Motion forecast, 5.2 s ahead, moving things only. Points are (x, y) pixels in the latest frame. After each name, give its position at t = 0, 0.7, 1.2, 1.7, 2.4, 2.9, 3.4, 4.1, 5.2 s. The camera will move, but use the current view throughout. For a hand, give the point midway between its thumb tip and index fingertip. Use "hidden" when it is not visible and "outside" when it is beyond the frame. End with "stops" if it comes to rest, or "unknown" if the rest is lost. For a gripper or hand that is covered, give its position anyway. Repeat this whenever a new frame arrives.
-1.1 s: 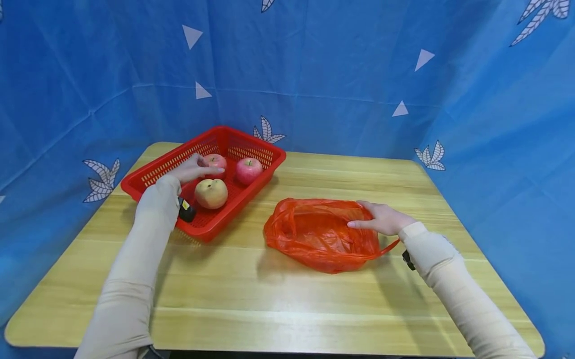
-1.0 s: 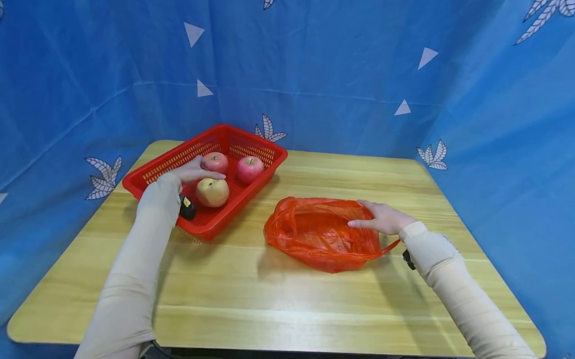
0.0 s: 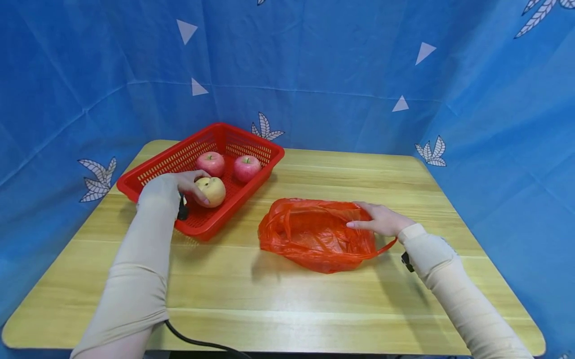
yellow pear: (209, 191) (215, 179) (287, 170) (330, 227) (323, 239) stops
red apple: (210, 164) (210, 164) (210, 164) (210, 164) (210, 164) (210, 164) (210, 164) (212, 159) (225, 131)
orange-red plastic bag: (320, 236) (319, 237) (316, 239) (312, 240) (307, 239) (302, 236) stops
left hand: (214, 191) (222, 175) (290, 176) (331, 229) (322, 238) (305, 165) (235, 118) (216, 145) (231, 127)

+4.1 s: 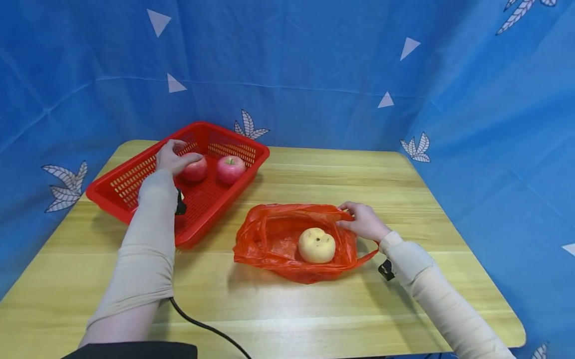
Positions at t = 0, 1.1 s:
red apple: (193, 168) (206, 136)
left hand: (196, 151) (212, 131)

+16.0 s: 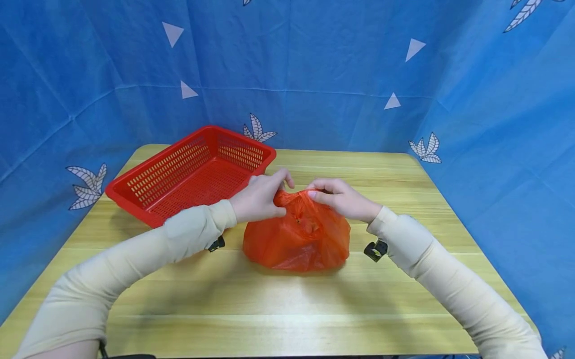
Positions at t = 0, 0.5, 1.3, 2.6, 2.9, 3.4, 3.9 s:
left hand: (291, 199) (304, 195) (283, 193) (237, 208) (227, 214) (220, 215) (218, 216)
right hand: (308, 198) (308, 191) (324, 187) (358, 209) (357, 214) (360, 217) (359, 220)

